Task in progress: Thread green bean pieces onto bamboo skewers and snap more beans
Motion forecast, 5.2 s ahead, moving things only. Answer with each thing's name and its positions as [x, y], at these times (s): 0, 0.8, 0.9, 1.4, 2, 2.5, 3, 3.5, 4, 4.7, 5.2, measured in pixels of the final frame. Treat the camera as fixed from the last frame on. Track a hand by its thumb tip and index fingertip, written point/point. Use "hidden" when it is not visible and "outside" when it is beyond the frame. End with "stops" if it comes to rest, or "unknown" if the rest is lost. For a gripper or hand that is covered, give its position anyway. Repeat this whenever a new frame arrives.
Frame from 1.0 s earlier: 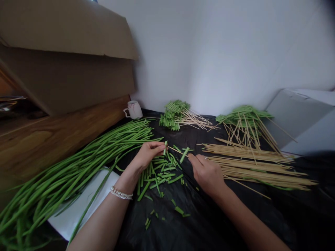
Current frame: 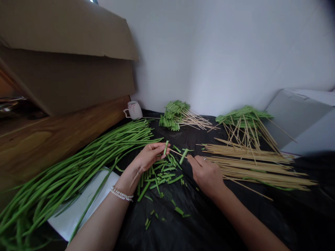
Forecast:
green bean piece: [166, 148] [168, 146] [169, 146] [170, 147] [179, 156] [180, 155] [179, 155] [180, 154] [180, 155] [180, 155] [178, 157]
green bean piece: hidden hidden hidden hidden hidden hidden [167, 148] [166, 146] [168, 147] [169, 148] [176, 155]
left hand: [168, 146]/[170, 146] [168, 148]/[169, 146] [169, 148]/[169, 146] [170, 149]/[171, 147] [175, 153]/[176, 152] [158, 163]/[159, 162] [168, 152]/[167, 150] [167, 147]/[169, 145] [168, 149]/[169, 147] [170, 150]/[171, 149] [177, 157]/[175, 156]

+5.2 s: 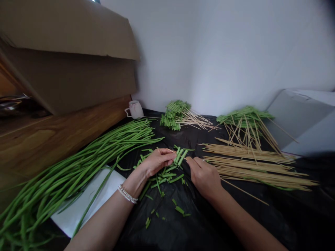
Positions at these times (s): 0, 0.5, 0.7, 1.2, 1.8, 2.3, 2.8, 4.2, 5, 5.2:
green bean piece: hidden hidden hidden hidden [168, 145] [167, 145] [167, 145] [169, 145] [176, 153] [177, 152]
left hand: [178, 157]/[176, 155] [179, 157]/[178, 156] [168, 147]/[169, 148] [157, 161]/[157, 160] [168, 147]/[168, 145] [167, 146]/[169, 145] [168, 146]/[170, 146] [170, 147]/[169, 147] [177, 153]/[176, 155] [178, 157]/[177, 156]

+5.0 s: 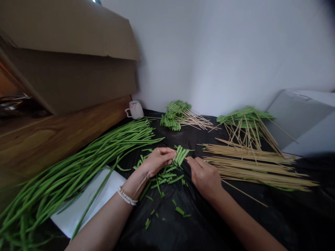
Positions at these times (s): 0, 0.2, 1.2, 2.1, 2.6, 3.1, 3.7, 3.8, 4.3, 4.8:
green bean piece: [177, 153] [178, 152] [181, 148] [179, 151] [178, 152] [178, 152] [177, 155] [177, 155] [182, 149] [181, 149]
green bean piece: hidden hidden [168, 145] [169, 143] [170, 145] [169, 145] [175, 153] [175, 153] [179, 147] [179, 148]
left hand: [177, 153]/[176, 155] [179, 157]/[177, 157] [170, 148]/[169, 145] [168, 148]/[168, 144] [170, 149]/[169, 146] [169, 150]/[168, 148] [175, 155]/[172, 154] [176, 156]/[174, 155] [172, 173]/[170, 170] [169, 147]/[169, 145]

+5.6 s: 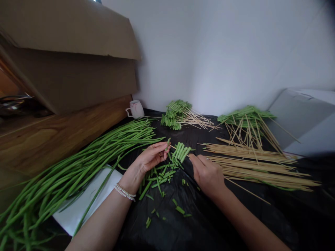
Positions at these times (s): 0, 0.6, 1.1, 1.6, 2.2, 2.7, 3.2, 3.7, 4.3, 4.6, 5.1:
green bean piece: [169, 142] [169, 142] [169, 143] [172, 146] [174, 151] stops
left hand: [169, 146]/[169, 144] [169, 146]/[169, 145] [169, 147]/[169, 145] [171, 150]/[171, 148] [176, 153]/[175, 152] [159, 169]/[158, 168] [168, 152]/[167, 152] [167, 145]/[167, 144] stops

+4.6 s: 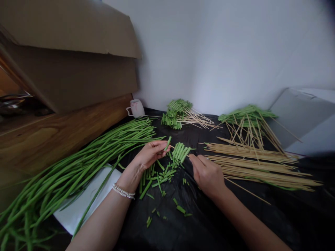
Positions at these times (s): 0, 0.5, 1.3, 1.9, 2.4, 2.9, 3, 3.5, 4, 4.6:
green bean piece: [168, 143] [169, 144] [174, 147] stops
left hand: [168, 145]/[169, 144] [169, 146]/[170, 144] [173, 149]/[172, 149] [165, 160]/[166, 158] [156, 166]/[163, 164] [156, 166]/[162, 166] [157, 165]/[162, 166] [165, 152]/[167, 151] [168, 146]/[168, 142] [168, 146]/[169, 143]

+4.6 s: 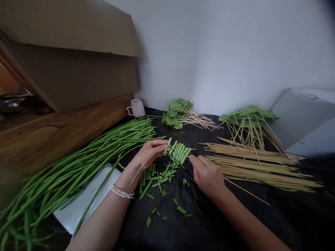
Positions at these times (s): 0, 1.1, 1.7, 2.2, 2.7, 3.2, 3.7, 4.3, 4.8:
green bean piece: hidden hidden hidden [161, 137] [168, 142] [170, 144] [170, 146] [170, 147] [170, 149]
left hand: [169, 146]/[169, 143] [168, 143]/[170, 144] [162, 156]/[164, 154] [163, 139]/[161, 137] [169, 145]/[169, 142] [170, 147]/[170, 143] [171, 148]/[170, 146] [172, 149]/[170, 146] [171, 151]/[169, 149]

